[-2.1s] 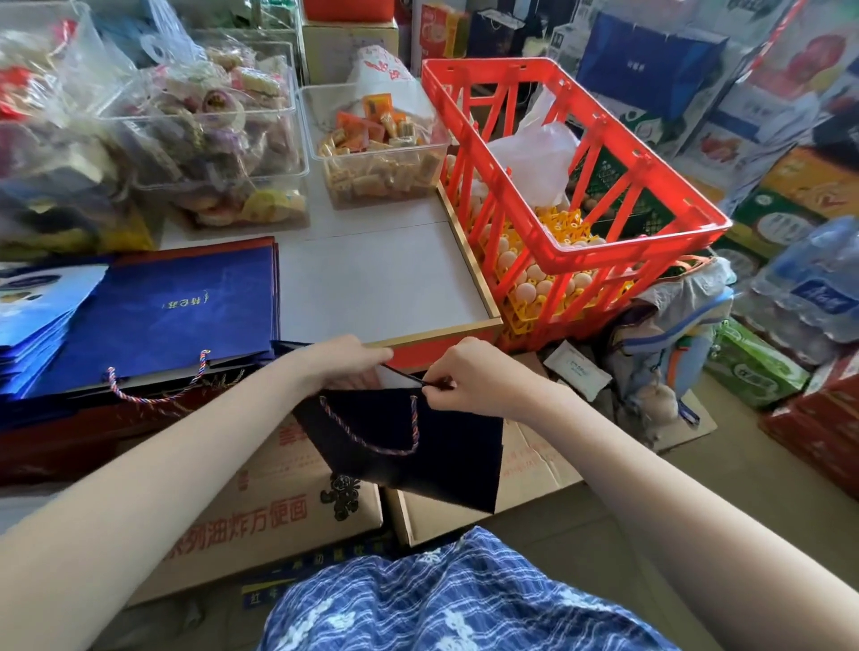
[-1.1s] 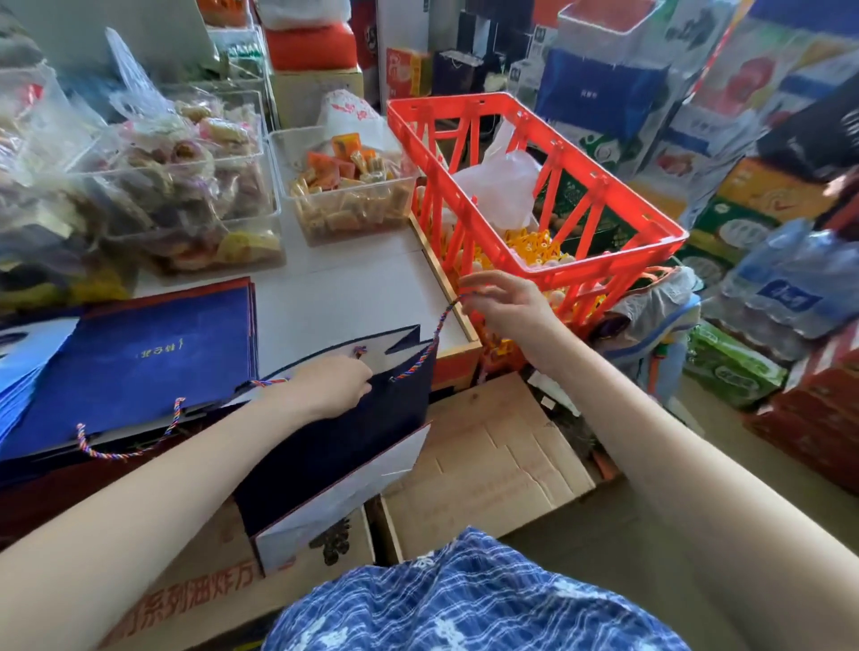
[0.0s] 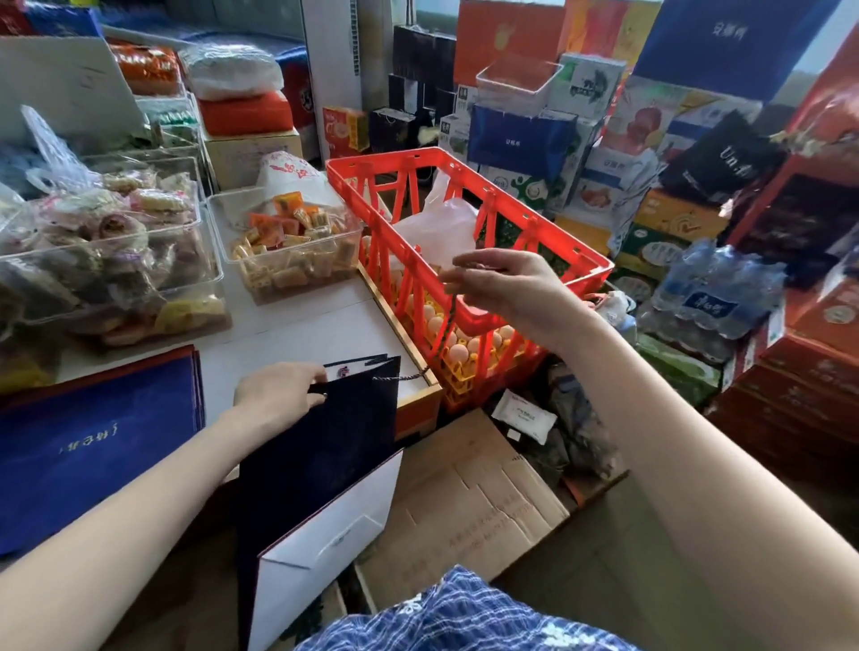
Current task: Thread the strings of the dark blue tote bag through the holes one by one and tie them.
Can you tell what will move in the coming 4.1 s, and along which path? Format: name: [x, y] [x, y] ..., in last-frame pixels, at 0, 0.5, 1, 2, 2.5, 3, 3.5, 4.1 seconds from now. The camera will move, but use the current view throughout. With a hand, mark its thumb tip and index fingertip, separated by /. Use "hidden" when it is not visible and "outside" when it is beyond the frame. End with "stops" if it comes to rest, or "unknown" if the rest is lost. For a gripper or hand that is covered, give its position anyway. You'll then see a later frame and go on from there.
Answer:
dark blue tote bag with striped rope handles: [319, 477] [405, 461] [399, 456] [402, 447] [390, 473] [394, 463] [419, 466] [434, 475]
left hand: [326, 388]/[323, 378] [391, 377]/[382, 375] [389, 369]/[384, 355] [391, 396]/[404, 383] [355, 451]/[360, 427] [362, 455]/[360, 451] [378, 412]/[384, 436] [394, 435]/[389, 440]
right hand: [468, 271]/[455, 263] [406, 387]/[415, 410] [400, 385]/[394, 397] [397, 398]/[416, 364] [366, 443]/[363, 453] [378, 414]/[381, 420] [386, 408]/[384, 416] [393, 431]/[391, 440]

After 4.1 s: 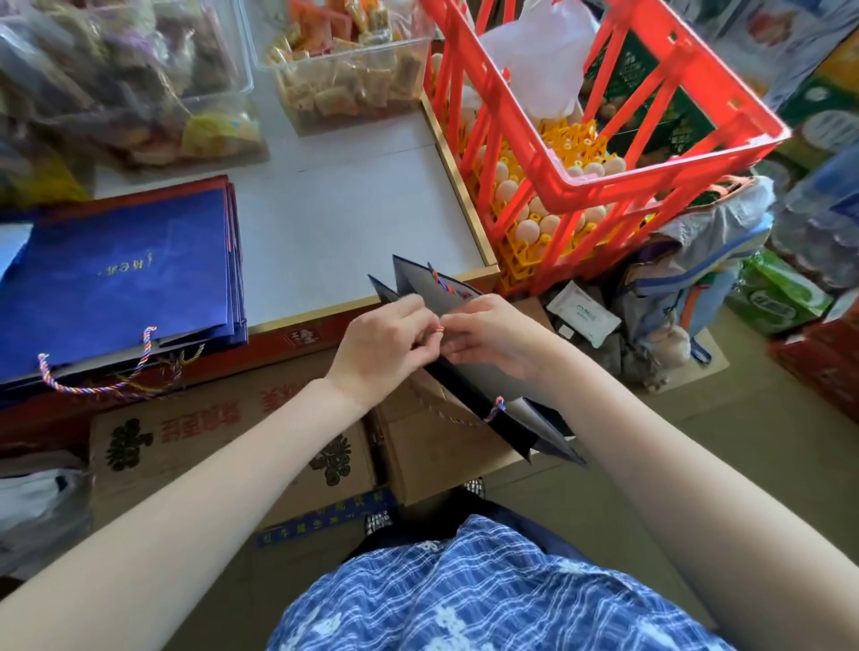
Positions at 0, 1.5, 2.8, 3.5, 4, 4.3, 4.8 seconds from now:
dark blue tote bag with striped rope handles: [476, 378] [462, 375] [466, 371] [462, 361] [458, 364] [458, 369] [464, 373]
left hand: [436, 326]/[430, 330] [425, 326]/[431, 323] [424, 331]/[430, 329] [422, 327]/[425, 323] [435, 316]/[433, 312] [433, 318]/[431, 315] [429, 315]/[416, 320]
right hand: [436, 321]/[432, 330] [441, 323]/[436, 320] [433, 323]/[436, 299] [434, 305]/[425, 278] [428, 326]/[424, 283] [425, 325]/[428, 289] [440, 324]/[436, 294]

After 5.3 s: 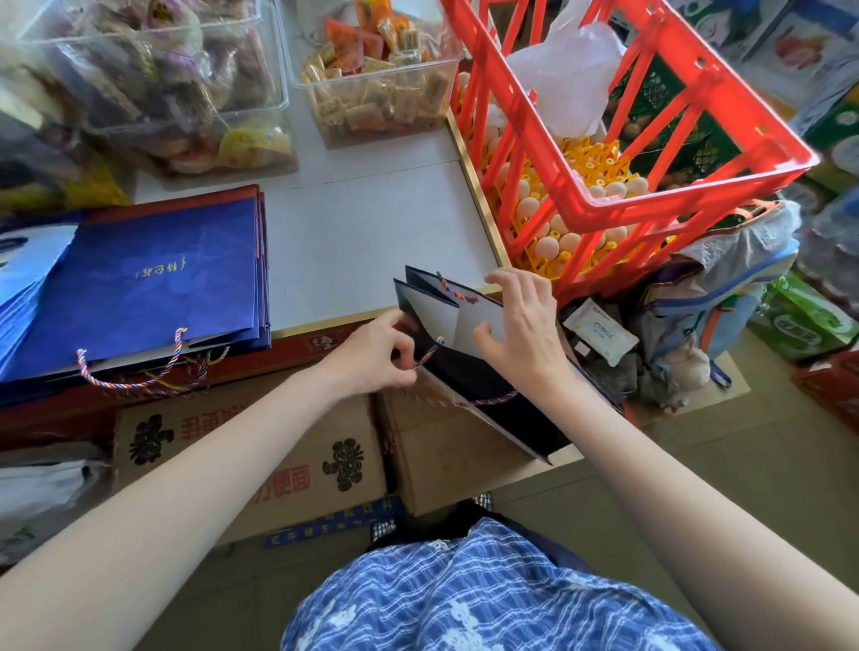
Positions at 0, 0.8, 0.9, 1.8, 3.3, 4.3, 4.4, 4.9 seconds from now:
dark blue tote bag with striped rope handles: [483, 376] [476, 373] [472, 377] [503, 362] [522, 335] [522, 344] [519, 346] [511, 344]
left hand: [409, 374]/[404, 375] [433, 294]/[434, 297] [426, 295]/[430, 301] [486, 308]/[484, 310] [509, 288]/[512, 263] [524, 289]/[492, 297] [523, 291]/[508, 301] [442, 243]/[456, 255]
right hand: [488, 325]/[487, 283] [480, 335]/[471, 321] [475, 328]/[477, 320] [501, 299]/[497, 298] [516, 273]/[506, 269] [534, 310]/[536, 291] [537, 308]/[537, 287] [538, 316]/[534, 281]

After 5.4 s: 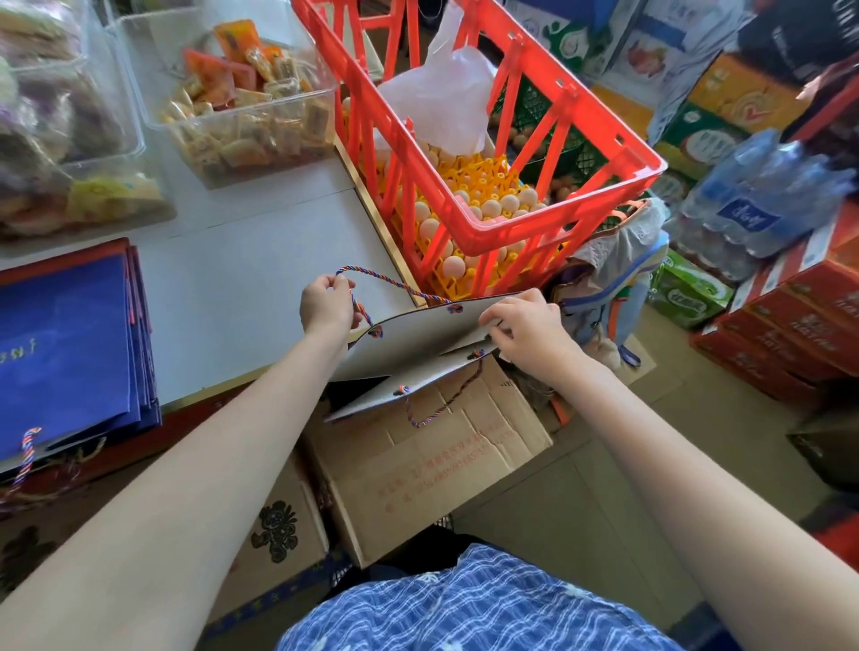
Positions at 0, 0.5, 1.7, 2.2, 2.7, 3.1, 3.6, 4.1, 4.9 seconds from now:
dark blue tote bag with striped rope handles: [429, 356] [425, 390] [410, 403] [404, 396] [395, 383] [391, 395] [390, 382] [398, 376] [303, 374]
left hand: [332, 281]/[353, 289] [388, 312]/[399, 297] [437, 367]/[432, 365] [393, 332]/[392, 333] [344, 347]/[339, 324] [368, 363]/[353, 328] [321, 276]/[352, 296] [367, 295]/[353, 297] [159, 410]/[169, 361]
right hand: [494, 320]/[479, 319] [484, 376]/[483, 372] [440, 364]/[436, 364] [436, 359]/[429, 358] [470, 366]/[458, 311] [382, 370]/[373, 314] [416, 355]/[428, 327] [427, 300]/[420, 315] [372, 268]/[371, 242]

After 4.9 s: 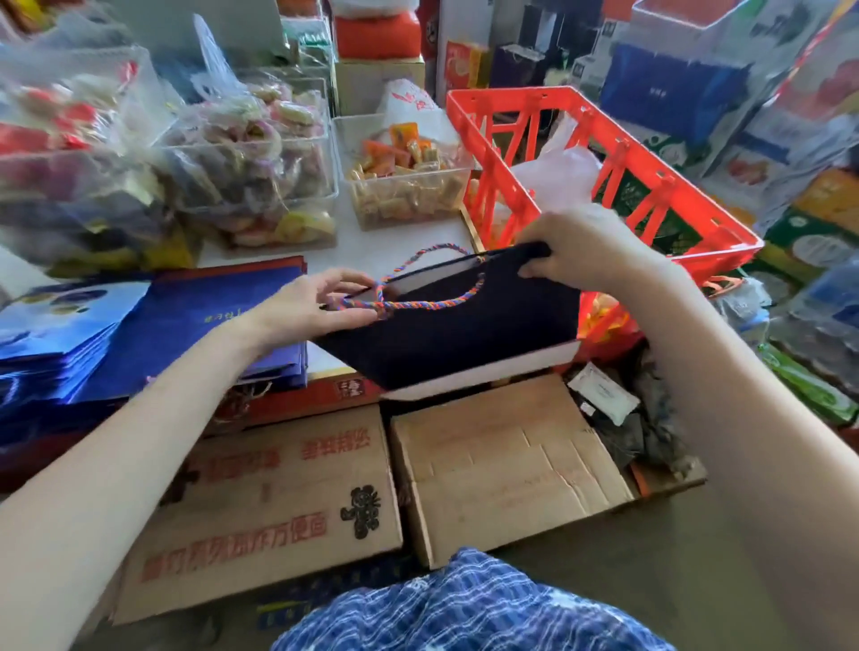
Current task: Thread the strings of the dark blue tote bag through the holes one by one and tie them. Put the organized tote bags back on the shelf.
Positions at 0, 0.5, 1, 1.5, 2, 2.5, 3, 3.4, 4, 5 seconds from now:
dark blue tote bag with striped rope handles: [456, 326] [196, 255] [211, 335] [180, 310] [186, 294] [193, 287] [414, 330] [423, 328] [431, 389] outside
stack of dark blue tote bags with red edges: [195, 329] [195, 329] [195, 329] [195, 329] [220, 334] [209, 353] [406, 404] [411, 407] [428, 502] outside
left hand: [374, 322]/[375, 301] [93, 338]/[118, 297] [120, 390]/[124, 381] [172, 358]/[161, 340] [207, 353]/[202, 300] [165, 384]/[150, 321] [358, 426]/[379, 407] [355, 351]/[356, 346] [374, 454]/[350, 442] outside
right hand: [518, 261]/[517, 246] [300, 288]/[287, 272] [292, 372]/[316, 359] [261, 344]/[287, 337] [257, 297]/[274, 299] [255, 317]/[271, 284] [448, 387]/[491, 373] [439, 378]/[501, 356] [509, 454]/[532, 420] outside

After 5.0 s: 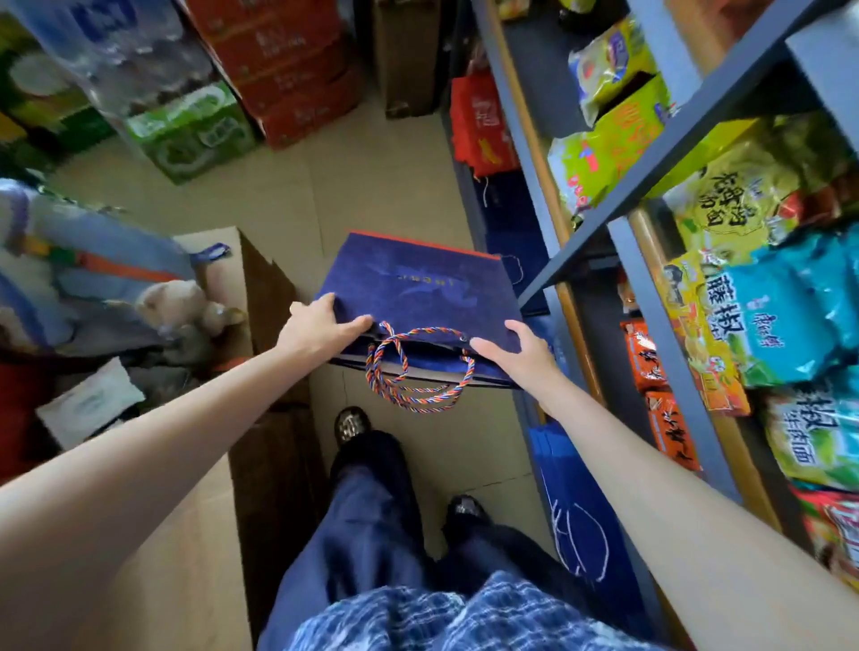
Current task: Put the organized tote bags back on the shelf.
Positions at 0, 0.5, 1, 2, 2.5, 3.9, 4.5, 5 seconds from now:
dark blue tote bag with striped rope handles: [419, 295] [444, 133] [478, 139] [521, 244] [529, 248] hidden hidden hidden
stack of dark blue tote bags with red edges: [421, 362] [417, 146] [432, 127] [488, 250] [493, 255] hidden hidden hidden
left hand: [370, 313]/[342, 310] [410, 121]/[391, 111] [445, 116]/[453, 112] [477, 242]/[512, 225] [486, 244]/[519, 228] [486, 474]/[491, 499] outside unknown
right hand: [473, 337]/[502, 318] [465, 178]/[483, 200] [459, 171]/[464, 202] [480, 288]/[522, 281] [497, 298]/[538, 286] [339, 572]/[334, 641] outside unknown

